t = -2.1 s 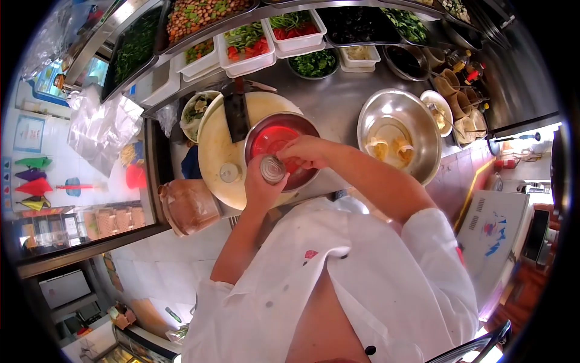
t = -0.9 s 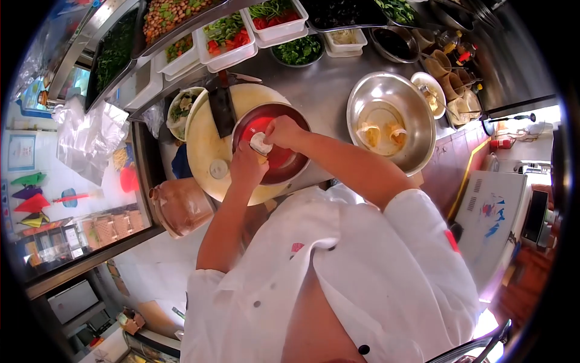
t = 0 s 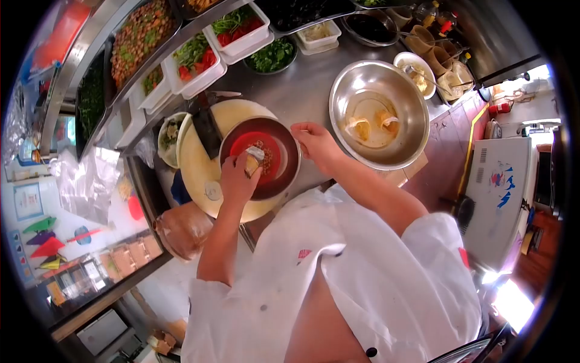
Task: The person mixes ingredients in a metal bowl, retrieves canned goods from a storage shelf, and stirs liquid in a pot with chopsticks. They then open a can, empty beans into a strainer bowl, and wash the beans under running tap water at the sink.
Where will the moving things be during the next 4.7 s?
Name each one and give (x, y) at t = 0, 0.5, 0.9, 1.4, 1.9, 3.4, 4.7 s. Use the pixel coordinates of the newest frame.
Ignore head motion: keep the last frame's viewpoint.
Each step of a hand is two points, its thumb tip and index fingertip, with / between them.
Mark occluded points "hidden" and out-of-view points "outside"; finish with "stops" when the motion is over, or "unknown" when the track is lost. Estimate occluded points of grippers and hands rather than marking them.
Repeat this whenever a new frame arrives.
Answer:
small pull-tab can: (252, 162) (246, 155) (250, 165) (236, 162) (233, 165) (235, 165) (169, 155)
left hand: (258, 170)/(245, 152) (254, 168)/(242, 150) (253, 170)/(240, 154) (247, 166)/(230, 153) (229, 158)/(228, 150) (244, 167)/(231, 157) (209, 190)/(192, 189)
right hand: (295, 130)/(293, 129) (319, 132)/(318, 133) (328, 132)/(327, 135) (334, 134)/(333, 134) (343, 140)/(342, 142) (341, 139)/(340, 140) (330, 137)/(328, 137)

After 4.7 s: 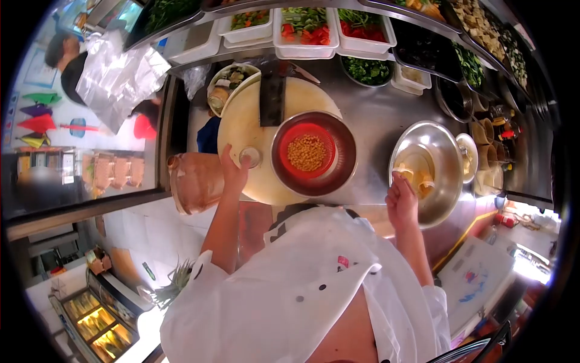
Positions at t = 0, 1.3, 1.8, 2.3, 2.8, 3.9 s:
small pull-tab can: (250, 158) (306, 192) (299, 187) (299, 173) (301, 155) (310, 144)
left hand: (246, 155)/(228, 144) (322, 201)/(301, 172) (310, 200)/(297, 166) (312, 182)/(295, 152) (308, 166)/(293, 143) (313, 160)/(307, 135)
right hand: (397, 176)/(395, 175) (311, 186)/(329, 182) (314, 166)/(314, 175) (307, 162)/(310, 167) (302, 154)/(313, 152) (378, 160)/(373, 158)

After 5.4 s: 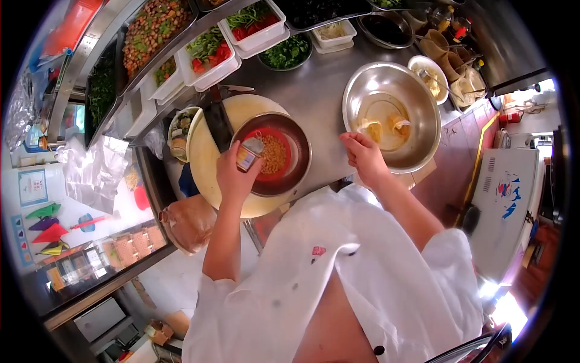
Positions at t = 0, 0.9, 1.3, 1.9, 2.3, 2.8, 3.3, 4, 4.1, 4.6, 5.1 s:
small pull-tab can: (247, 155) (253, 156) (253, 161) (170, 125) (179, 117) (176, 131) hidden hidden hidden hidden hidden
red plastic strainer: (266, 153) (266, 153) (266, 153) (266, 153) (266, 153) (265, 155) (320, 182) (484, 278) (485, 289) (481, 308) (465, 303)
medium stainless steel bowl: (270, 154) (270, 154) (270, 154) (270, 154) (270, 154) (270, 154) (339, 183) (484, 283) (484, 295) (481, 312) (467, 304)
left hand: (259, 160)/(240, 141) (260, 158)/(239, 143) (263, 160)/(243, 145) (181, 126)/(163, 123) (191, 117)/(171, 112) (230, 164)/(226, 167) (294, 206)/(290, 194) (486, 272)/(484, 273) (489, 284)/(486, 285) (483, 306)/(481, 306) (469, 297)/(468, 297)
right hand: (345, 136)/(342, 138) (339, 143)/(336, 145) (338, 145)/(337, 146) (337, 157)/(336, 158) (344, 198)/(344, 199) (371, 220)/(369, 219) (439, 273)/(436, 270) (385, 327)/(381, 325) (380, 322)/(376, 321) (424, 323)/(423, 322) (463, 331)/(462, 330)

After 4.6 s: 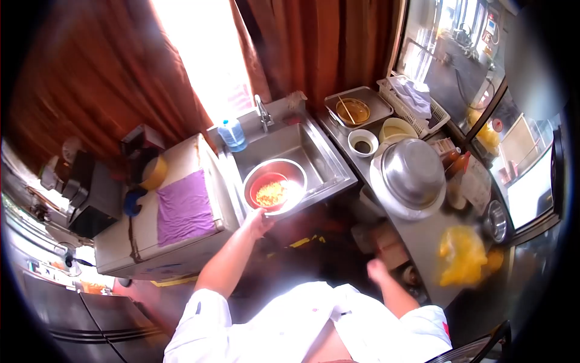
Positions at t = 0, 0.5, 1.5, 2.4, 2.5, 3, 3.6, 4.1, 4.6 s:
red plastic strainer: (271, 191) (289, 176) (290, 178) (290, 178) (290, 178) (290, 178) (290, 178) (290, 178) (289, 184)
medium stainless steel bowl: (275, 187) (289, 177) (288, 179) stops
left hand: (266, 211)/(270, 210) (279, 191)/(281, 192) (281, 152)/(284, 152) (274, 149)/(277, 150) (279, 154)/(279, 155) (276, 151)/(283, 155) (274, 158)/(280, 161) (283, 178)/(277, 178) (284, 184)/(284, 184)
right hand: (368, 266)/(368, 267) (326, 192)/(326, 192) (299, 147)/(295, 152) (267, 147)/(269, 151) (274, 149)/(274, 153) (276, 146)/(273, 156) (267, 155)/(273, 157) (299, 171)/(307, 174) (303, 184)/(306, 186)

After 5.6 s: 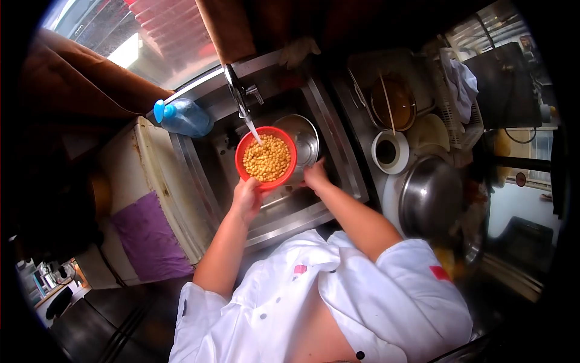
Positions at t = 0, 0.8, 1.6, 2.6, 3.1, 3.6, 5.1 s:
red plastic strainer: (266, 158) (263, 160) (258, 156) (269, 143) (243, 150) (241, 151) (242, 134)
medium stainless steel bowl: (295, 143) (292, 143) (295, 127) stops
left hand: (260, 181)/(261, 164) (252, 181)/(257, 168) (248, 182)/(252, 165) (256, 170)/(259, 152) (233, 178)/(235, 157) (230, 180)/(232, 158) (235, 161)/(237, 142)
right hand: (303, 166)/(323, 156) (308, 163)/(325, 141) (316, 155)/(333, 131) (315, 156)/(335, 132) stops

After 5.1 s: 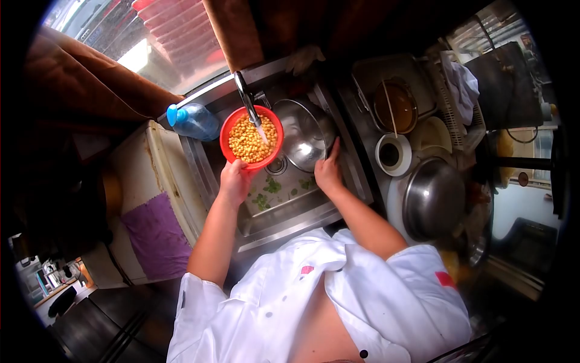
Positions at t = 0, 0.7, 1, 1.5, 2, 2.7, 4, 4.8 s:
red plastic strainer: (251, 138) (259, 139) (259, 141) (266, 144) (268, 132) (274, 134) (249, 134) (259, 161)
medium stainless steel bowl: (303, 134) (303, 131) (305, 127) (307, 126) (313, 128) (317, 128) (312, 135) (308, 133)
left hand: (245, 163)/(247, 145) (250, 166)/(252, 147) (251, 168)/(254, 149) (254, 167)/(257, 148) (257, 158)/(258, 141) (266, 162)/(270, 143) (240, 162)/(238, 139) (246, 187)/(248, 163)
right hand: (322, 159)/(340, 138) (323, 159)/(340, 137) (324, 158)/(342, 137) (326, 158)/(346, 137) (330, 158)/(351, 138) (333, 159)/(354, 138) (329, 163)/(350, 144) (326, 163)/(346, 143)

